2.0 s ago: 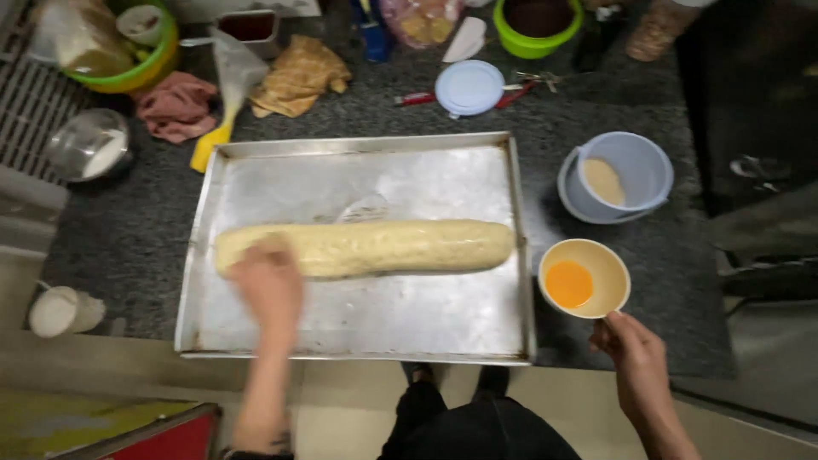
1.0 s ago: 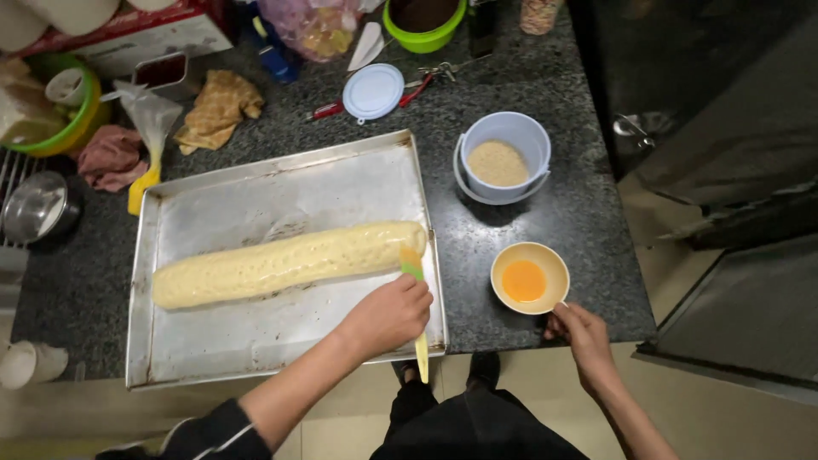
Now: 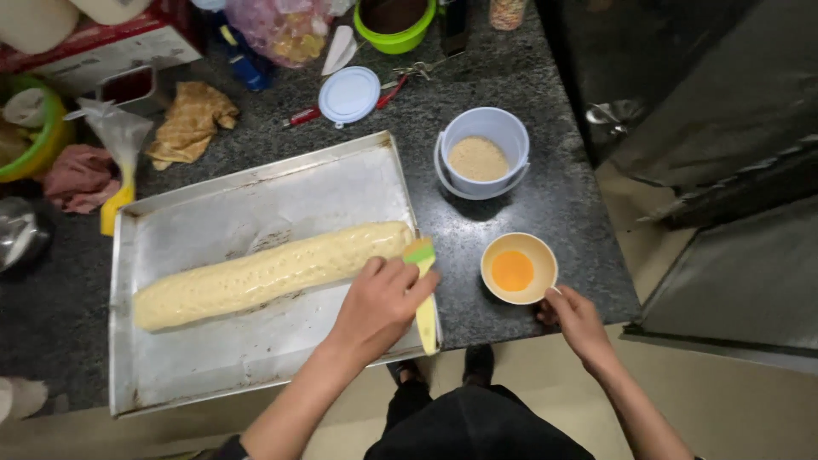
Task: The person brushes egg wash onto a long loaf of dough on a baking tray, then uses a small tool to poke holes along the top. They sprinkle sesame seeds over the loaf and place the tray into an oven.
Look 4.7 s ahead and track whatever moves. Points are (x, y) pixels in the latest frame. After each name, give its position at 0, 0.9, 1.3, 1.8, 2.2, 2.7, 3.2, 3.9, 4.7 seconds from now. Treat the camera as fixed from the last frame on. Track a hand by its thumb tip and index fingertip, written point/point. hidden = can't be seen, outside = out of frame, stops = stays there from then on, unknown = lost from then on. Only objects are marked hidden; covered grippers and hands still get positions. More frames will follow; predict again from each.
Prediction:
yellow and green pastry brush: (423, 294) (534, 280) (514, 317) stops
thin toothpick: outside outside outside outside outside (52, 338) (165, 346) (45, 322) (103, 302)
left hand: (419, 281)/(433, 276) (510, 295)/(551, 279) (272, 321)/(287, 325) (6, 411)/(9, 402) (18, 379)/(25, 387) (78, 345)/(70, 332) (158, 349)/(167, 347) (34, 329)/(43, 326) (98, 294)/(97, 303)
right hand: (549, 291)/(539, 303) (575, 282)/(590, 275) (519, 247)/(517, 241) (324, 260)/(327, 256) (265, 275)/(272, 279) (220, 301)/(229, 289) (207, 341)/(214, 348) (228, 326)/(237, 333) (243, 321)/(253, 328)

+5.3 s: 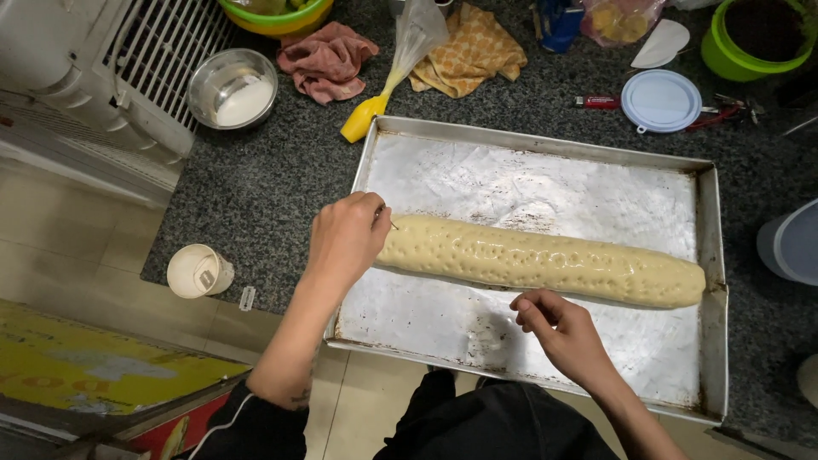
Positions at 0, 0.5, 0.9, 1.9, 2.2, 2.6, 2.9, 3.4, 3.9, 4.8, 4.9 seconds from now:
left hand: (385, 211)/(375, 217) (392, 219)/(382, 225) (388, 213)/(379, 222) (446, 221)/(438, 229) (446, 224)/(437, 233) (446, 230)/(437, 237) (482, 242)/(475, 247) (498, 246)/(488, 251) (497, 247)/(486, 253) (542, 248)/(528, 251) (542, 246)/(529, 252)
right hand: (522, 304)/(513, 310) (528, 302)/(519, 310) (535, 301)/(525, 310) (548, 305)/(535, 309) (547, 305)/(534, 312) (552, 308)/(540, 314) (557, 307)/(545, 312) (565, 310)/(551, 315) (568, 314)/(555, 317) (586, 320)/(571, 323) (588, 321)/(571, 325)

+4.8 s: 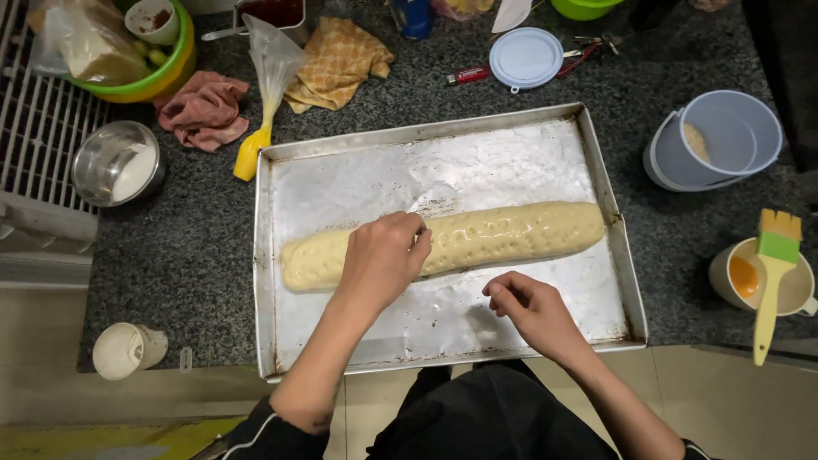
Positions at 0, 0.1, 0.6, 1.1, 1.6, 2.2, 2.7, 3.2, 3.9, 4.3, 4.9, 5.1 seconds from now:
left hand: (425, 234)/(418, 239) (426, 232)/(420, 240) (430, 234)/(422, 243) (432, 238)/(425, 247) (473, 221)/(461, 230) (468, 222)/(459, 230) (470, 231)/(459, 238) (498, 210)/(486, 216) (511, 211)/(499, 216) (510, 215)/(497, 223) (530, 205)/(516, 216) (549, 206)/(533, 216)
right hand: (494, 287)/(485, 294) (496, 287)/(486, 295) (498, 290)/(488, 297) (508, 290)/(496, 296) (522, 286)/(510, 292) (525, 283)/(513, 290) (526, 285)/(514, 292) (539, 283)/(528, 289) (551, 281)/(539, 287) (551, 279)/(537, 285) (566, 283)/(553, 288) (569, 282)/(557, 289)

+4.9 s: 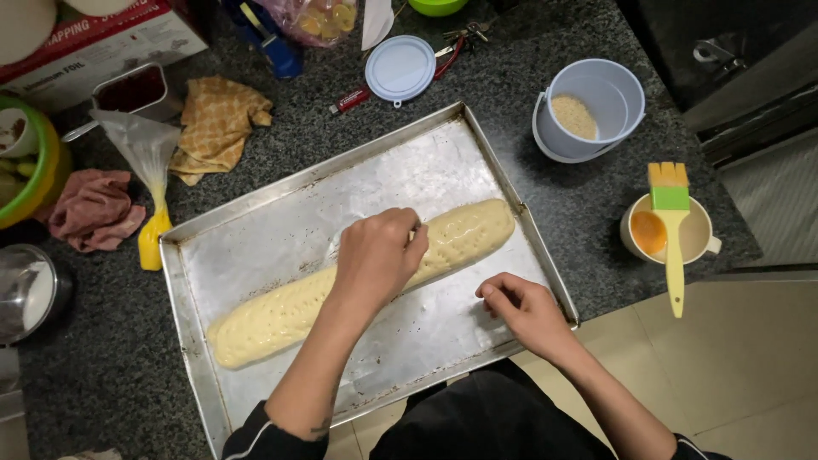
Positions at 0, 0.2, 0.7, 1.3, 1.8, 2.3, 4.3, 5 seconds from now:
light blue bucket of sesame seeds: (589, 110) (589, 110) (589, 110) (589, 110) (589, 110) (589, 110) (590, 99) (512, 215)
left hand: (421, 230)/(415, 241) (440, 225)/(432, 236) (441, 226)/(433, 232) (447, 233)/(439, 241) (488, 199)/(476, 209) (494, 202)/(483, 208) outside outside
right hand: (486, 289)/(477, 295) (489, 287)/(481, 295) (494, 287)/(485, 294) (502, 292)/(492, 300) (521, 283)/(510, 289) (533, 284)/(522, 288) (610, 117)/(611, 115) unknown

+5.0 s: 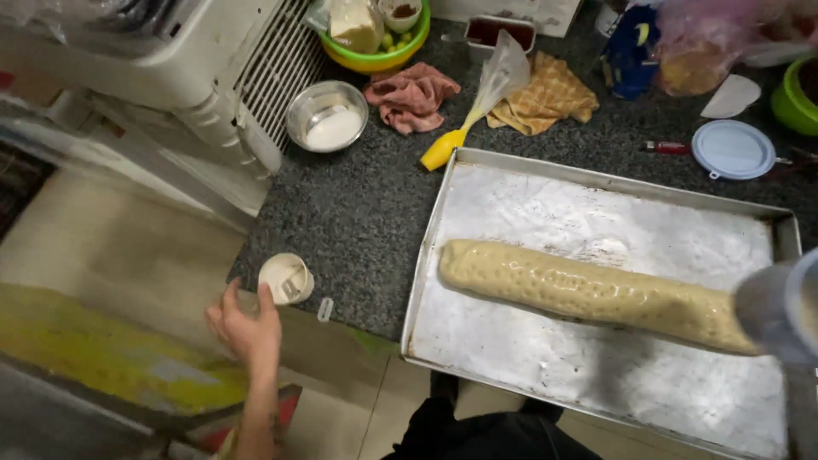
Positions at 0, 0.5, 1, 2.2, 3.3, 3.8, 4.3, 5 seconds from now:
light blue bucket of sesame seeds: outside (748, 396) outside outside outside (718, 447) outside outside
left hand: (265, 290)/(239, 285) (430, 307)/(429, 288) outside outside (709, 445)/outside (711, 449)/(712, 457) outside (790, 254)/(804, 250)

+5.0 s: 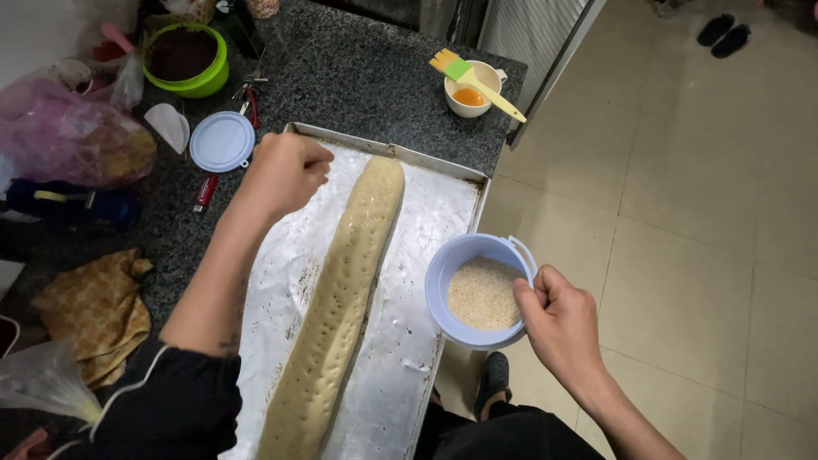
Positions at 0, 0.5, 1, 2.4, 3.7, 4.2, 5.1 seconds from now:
light blue bucket of sesame seeds: (481, 290) (483, 319) (480, 369) (475, 344) (438, 387) (448, 377) (441, 382)
left hand: (315, 172)/(311, 169) (459, 329)/(466, 321) (487, 379)/(495, 374) (314, 180)/(305, 202) (327, 271)/(336, 258) (296, 224)/(307, 210) (396, 368)/(418, 367)
right hand: (521, 285)/(543, 314) (521, 309)/(555, 334) (512, 347)/(547, 370) (514, 340)/(543, 369) (475, 376)/(505, 405) (487, 369)/(516, 400) (477, 371)/(504, 400)

